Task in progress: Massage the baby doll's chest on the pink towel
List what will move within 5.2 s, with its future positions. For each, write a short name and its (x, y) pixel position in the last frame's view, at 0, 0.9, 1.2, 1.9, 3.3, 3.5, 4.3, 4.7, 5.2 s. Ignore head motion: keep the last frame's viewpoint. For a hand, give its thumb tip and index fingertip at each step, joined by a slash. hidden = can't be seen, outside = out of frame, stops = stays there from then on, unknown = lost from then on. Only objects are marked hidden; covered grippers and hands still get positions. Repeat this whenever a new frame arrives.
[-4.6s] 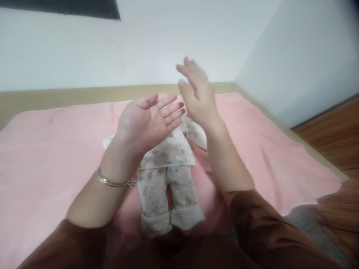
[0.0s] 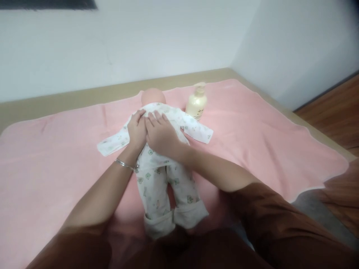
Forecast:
left hand: (143, 118)/(147, 112) (142, 120)/(147, 113) (145, 118)/(139, 106) (148, 120)/(151, 112) (147, 116)/(151, 115) (149, 117)/(149, 111) (147, 118)/(150, 116) (152, 124)/(153, 128) (145, 115)/(150, 116)
right hand: (149, 130)/(147, 116) (149, 132)/(144, 119) (151, 122)/(149, 111) (154, 117)/(153, 107) (155, 125)/(152, 117) (155, 117)/(156, 107) (160, 126)/(160, 125) (156, 116)/(163, 110) (152, 123)/(157, 117)

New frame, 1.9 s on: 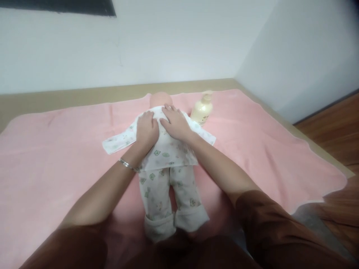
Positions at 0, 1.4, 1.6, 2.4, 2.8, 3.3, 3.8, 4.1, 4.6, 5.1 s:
left hand: (155, 121)/(158, 114) (155, 118)/(158, 117) (156, 118)/(156, 113) (155, 119)/(157, 118) (159, 126)/(159, 129) (153, 117)/(157, 118) (157, 119)/(158, 117) (158, 123)/(161, 125) (159, 120)/(158, 116) (156, 117)/(159, 117)
right hand: (161, 119)/(161, 109) (162, 127)/(159, 119) (162, 119)/(163, 109) (166, 128)/(166, 128) (164, 118)/(170, 113) (159, 124)/(164, 119) (162, 118)/(169, 108) (162, 120)/(167, 114) (163, 116)/(167, 115) (162, 123)/(164, 116)

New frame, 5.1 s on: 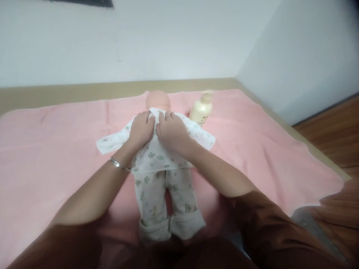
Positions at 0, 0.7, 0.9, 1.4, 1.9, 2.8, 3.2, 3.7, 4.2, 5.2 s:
left hand: (152, 117)/(156, 117) (150, 120)/(152, 113) (150, 120)/(152, 113) (151, 120)/(154, 115) (151, 119)/(153, 125) (151, 120)/(156, 119) (168, 106)/(176, 105) (186, 72)/(201, 85) (161, 82)/(178, 90) (92, 68)/(116, 58)
right hand: (158, 123)/(161, 116) (159, 121)/(157, 110) (159, 122)/(156, 106) (164, 115)/(164, 105) (158, 118)/(148, 104) (195, 82)/(200, 65) (204, 74)/(217, 43) (199, 78)/(195, 72) (193, 78)/(191, 99) (198, 90)/(197, 100)

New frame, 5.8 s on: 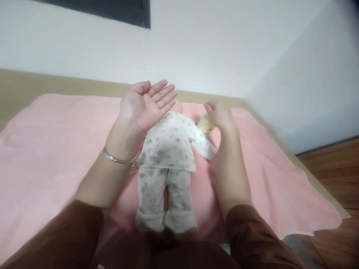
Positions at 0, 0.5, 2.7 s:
left hand: (150, 85)/(162, 82) (155, 87)/(167, 85) (134, 74)/(179, 60)
right hand: (208, 107)/(210, 114) (210, 108)/(203, 106) (112, 229)/(88, 186)

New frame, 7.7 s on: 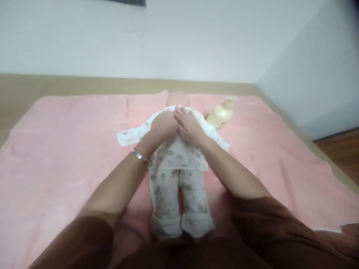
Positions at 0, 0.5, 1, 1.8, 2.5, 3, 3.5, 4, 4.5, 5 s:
left hand: (172, 121)/(175, 122) (170, 120)/(172, 113) (168, 121)/(172, 113) (165, 120)/(171, 115) (166, 120)/(172, 115) (175, 125)/(177, 116) (168, 117)/(169, 113) stops
right hand: (178, 124)/(172, 112) (181, 125)/(182, 113) (179, 124)/(180, 111) (171, 128)/(167, 116) (172, 128)/(165, 120) (178, 118)/(178, 107) (175, 129)/(169, 118) (177, 128)/(175, 116) (178, 124)/(173, 113) (177, 127)/(176, 116)

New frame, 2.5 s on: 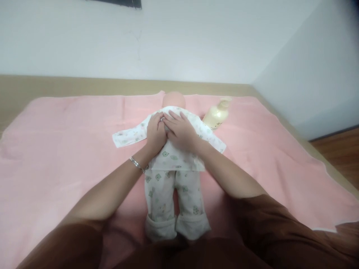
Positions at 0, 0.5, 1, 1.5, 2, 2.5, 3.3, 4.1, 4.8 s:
left hand: (162, 122)/(168, 116) (171, 126)/(173, 117) (164, 118)/(166, 114) (167, 122)/(167, 114) (167, 121)/(168, 115) (167, 121)/(167, 115) (167, 122)/(169, 121) stops
right hand: (168, 130)/(161, 121) (174, 119)/(174, 108) (170, 130)/(165, 119) (173, 129)/(172, 117) (174, 125)/(169, 114) (173, 128)/(172, 117) (172, 133)/(171, 120) (173, 125)/(173, 112) (170, 131)/(168, 121)

